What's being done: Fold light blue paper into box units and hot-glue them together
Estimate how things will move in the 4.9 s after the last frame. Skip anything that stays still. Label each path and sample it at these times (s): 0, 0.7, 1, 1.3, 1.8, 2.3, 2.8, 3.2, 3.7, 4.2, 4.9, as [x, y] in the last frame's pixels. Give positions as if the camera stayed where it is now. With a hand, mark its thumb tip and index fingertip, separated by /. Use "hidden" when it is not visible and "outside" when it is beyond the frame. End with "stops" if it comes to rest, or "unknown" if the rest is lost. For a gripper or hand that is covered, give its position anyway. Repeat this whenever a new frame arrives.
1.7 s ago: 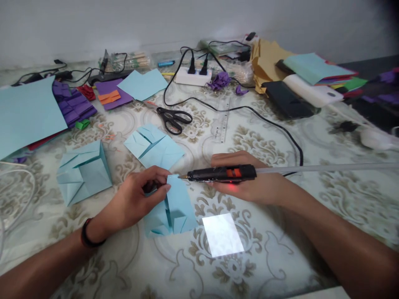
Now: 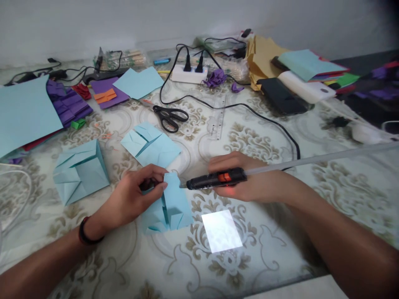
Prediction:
black hot glue gun: [216, 179] [215, 191] [212, 195] [210, 198] [214, 191] [212, 194] [210, 197] [208, 194] [207, 189] [210, 183] [214, 180]
right hand: [218, 187]/[224, 188] [206, 197]/[218, 201] [203, 201]/[213, 205] [201, 203]/[214, 205] [204, 196]/[221, 200] [201, 198]/[212, 202] [200, 203]/[212, 206] [197, 199]/[216, 203] [198, 192]/[218, 195] [200, 185]/[218, 190] [202, 184]/[219, 189]

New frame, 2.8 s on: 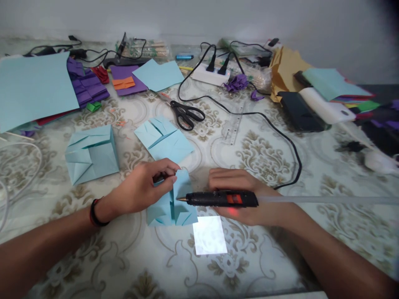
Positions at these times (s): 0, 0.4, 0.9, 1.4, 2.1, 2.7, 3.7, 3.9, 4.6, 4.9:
black hot glue gun: [221, 199] [219, 195] [218, 190] [221, 185] [226, 183] [227, 186] [224, 153] stops
folded light blue paper box unit: [173, 201] [173, 201] [173, 201] [173, 201] [174, 200] [175, 200] [164, 208] [163, 212] [157, 214] [155, 213]
left hand: [175, 178]/[179, 175] [174, 178]/[179, 176] [172, 179]/[179, 177] [173, 178]/[181, 175] [173, 178]/[181, 175] [175, 177]/[179, 176] [168, 186]/[181, 192] [166, 183]/[182, 196] [147, 219]/[152, 203] [144, 219]/[154, 214]
right hand: [209, 203]/[223, 208] [208, 199]/[227, 205] [208, 192]/[230, 197] [211, 186]/[231, 193] [214, 184]/[231, 192] [220, 190]/[233, 194] [244, 155]/[229, 149] [211, 190]/[193, 188] [196, 226]/[173, 209] [193, 233]/[170, 219]

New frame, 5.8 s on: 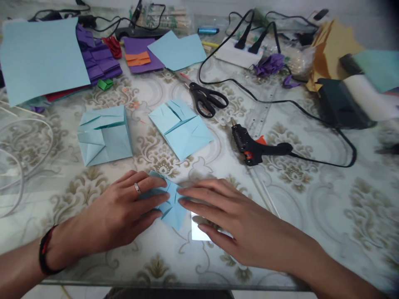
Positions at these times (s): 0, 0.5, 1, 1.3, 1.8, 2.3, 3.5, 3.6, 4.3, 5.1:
folded light blue paper box unit: [169, 202] [170, 203] [174, 202] [171, 201] [173, 193] [174, 202] [168, 222] [167, 217] [172, 219] [180, 219]
left hand: [156, 207]/[170, 198] [156, 207]/[175, 199] [156, 207]/[175, 198] [159, 204]/[171, 185] [171, 198]/[181, 148] [173, 200]/[172, 169] [173, 200]/[172, 208] [172, 194]/[169, 204] [180, 216]/[172, 211] [179, 205]/[162, 219]
right hand: [198, 222]/[179, 206] [194, 220]/[178, 204] [198, 212]/[187, 203] [199, 202]/[191, 198] [187, 195]/[193, 196] [189, 204]/[187, 189] [192, 205]/[200, 212] [197, 200]/[206, 206] [183, 210]/[198, 221] [184, 206]/[200, 216]

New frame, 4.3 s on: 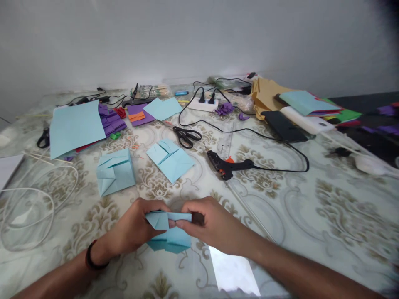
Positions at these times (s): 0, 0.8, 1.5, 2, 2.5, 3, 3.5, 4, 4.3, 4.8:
folded light blue paper box unit: [170, 231] [176, 229] [175, 226] [174, 239] [173, 246] [173, 245] [172, 236] [170, 218] [156, 196] [152, 190]
left hand: [176, 228]/[170, 226] [174, 218]/[162, 233] [175, 220]/[166, 232] [177, 239]/[162, 241] [166, 243]/[165, 245] [174, 239]/[163, 244] [169, 226]/[157, 236] [170, 214]/[157, 223] [155, 191]/[152, 197] [150, 184]/[147, 192]
right hand: [177, 222]/[190, 231] [177, 217]/[191, 225] [176, 224]/[180, 226] [179, 230]/[189, 235] [177, 230]/[185, 240] [180, 226]/[181, 230] [189, 220]/[190, 221] [185, 200]/[188, 206] [216, 168]/[209, 160] [235, 171]/[224, 162]

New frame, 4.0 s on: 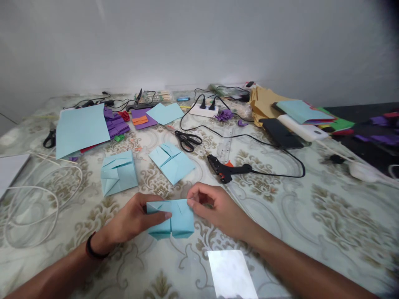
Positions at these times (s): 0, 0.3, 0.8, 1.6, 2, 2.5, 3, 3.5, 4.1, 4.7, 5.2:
black hot glue gun: [222, 169] [220, 169] [222, 168] [226, 206] [209, 212] [207, 211] [207, 211] [206, 213] [209, 212] [211, 208] [214, 202]
folded light blue paper box unit: [171, 218] [159, 196] [154, 191] [160, 192] [157, 191] [156, 191] [156, 189] [157, 190] [157, 189] stops
left hand: [172, 214]/[159, 222] [158, 192]/[155, 198] [153, 185]/[149, 192] [160, 196]/[159, 195] [157, 190]/[155, 195] [156, 190]/[153, 193] [155, 189]/[152, 194] [158, 192]/[155, 194] [157, 191]/[154, 194] [155, 189]/[151, 194] [155, 189]/[148, 197]
right hand: [186, 200]/[189, 206] [216, 171]/[210, 163] [235, 174]/[224, 166] [205, 207]/[215, 211] [196, 215]/[204, 221] [193, 215]/[203, 221] [193, 216]/[203, 221] [192, 217]/[206, 223] [194, 214]/[208, 222] [196, 211]/[210, 220] [198, 204]/[215, 212]

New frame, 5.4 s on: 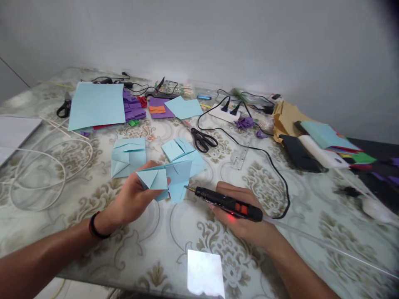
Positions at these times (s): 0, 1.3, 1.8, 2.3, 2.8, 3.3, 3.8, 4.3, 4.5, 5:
black hot glue gun: [228, 203] [219, 211] [223, 209] [220, 211] [215, 212] [213, 212] [219, 208] [218, 211] [222, 210] [221, 207]
folded light blue paper box unit: [169, 179] [168, 189] [168, 189] [169, 192] [171, 195] [174, 191] [173, 187] stops
left hand: [170, 181]/[160, 188] [167, 189]/[174, 179] [167, 187]/[174, 180] [169, 190]/[175, 183] [169, 195]/[178, 190] [172, 197]/[172, 201] [169, 191]/[165, 201] [171, 187]/[161, 198] [170, 187]/[162, 198] [167, 191]/[172, 194]
right hand: [210, 204]/[227, 216] [203, 210]/[218, 219] [207, 210]/[223, 220] [208, 212]/[221, 220] [207, 213]/[222, 221] [206, 213]/[221, 222] [207, 208]/[219, 216] [206, 210]/[219, 218] [208, 209]/[225, 219] [208, 207]/[221, 218]

